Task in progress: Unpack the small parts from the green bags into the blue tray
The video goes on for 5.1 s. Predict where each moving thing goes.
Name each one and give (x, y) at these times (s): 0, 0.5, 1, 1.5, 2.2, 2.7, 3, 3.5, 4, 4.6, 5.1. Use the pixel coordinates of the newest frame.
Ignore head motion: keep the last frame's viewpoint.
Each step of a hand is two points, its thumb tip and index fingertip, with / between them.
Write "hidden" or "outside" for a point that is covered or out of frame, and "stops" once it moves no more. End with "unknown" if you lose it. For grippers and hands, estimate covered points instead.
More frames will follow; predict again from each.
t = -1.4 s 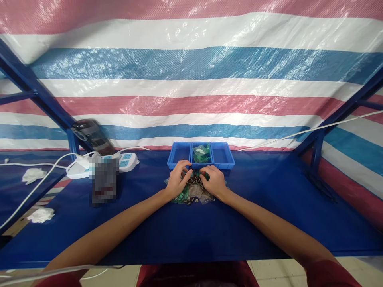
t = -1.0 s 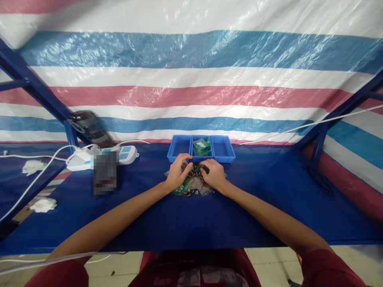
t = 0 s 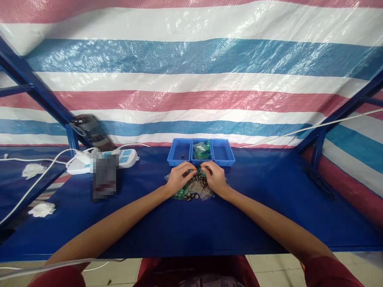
right hand: (204, 167)/(201, 167) (202, 169)/(199, 170) (202, 169)/(199, 168) stops

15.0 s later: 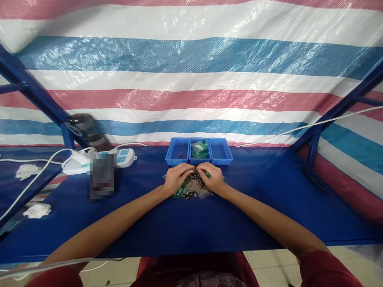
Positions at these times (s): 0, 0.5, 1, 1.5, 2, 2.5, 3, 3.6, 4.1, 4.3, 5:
small black part: (195, 168) (190, 167) (193, 168) (194, 169) (195, 168) (195, 168) (195, 169) (183, 150) hidden hidden hidden
left hand: (192, 172)/(195, 169) (186, 169)/(190, 173) (192, 171)/(193, 174) (192, 171)/(193, 170) (192, 171)/(193, 168) (192, 171)/(193, 169) (192, 172)/(194, 169) (183, 150)/(182, 151) (181, 161)/(181, 162) (183, 175)/(183, 172) (184, 174)/(186, 173)

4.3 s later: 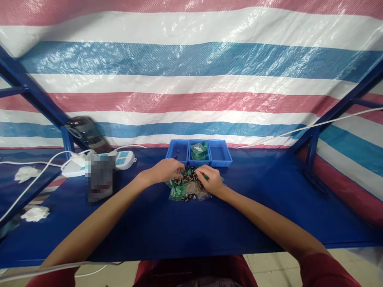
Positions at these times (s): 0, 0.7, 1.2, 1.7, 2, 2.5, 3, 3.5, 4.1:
small black part: hidden hidden hidden hidden (187, 171) (195, 165) (196, 169) stops
left hand: (183, 177)/(183, 174) (184, 175)/(185, 174) (184, 176)/(185, 174) (185, 177)/(185, 176) (185, 177)/(184, 176) (194, 168)/(194, 167) (193, 174)/(194, 170) stops
right hand: (198, 173)/(195, 174) (198, 173)/(194, 174) (198, 173)/(195, 174) (199, 173)/(195, 174) (199, 173)/(195, 174) (205, 168)/(201, 165) (203, 169)/(199, 168) (200, 172)/(197, 171) (198, 174)/(195, 172)

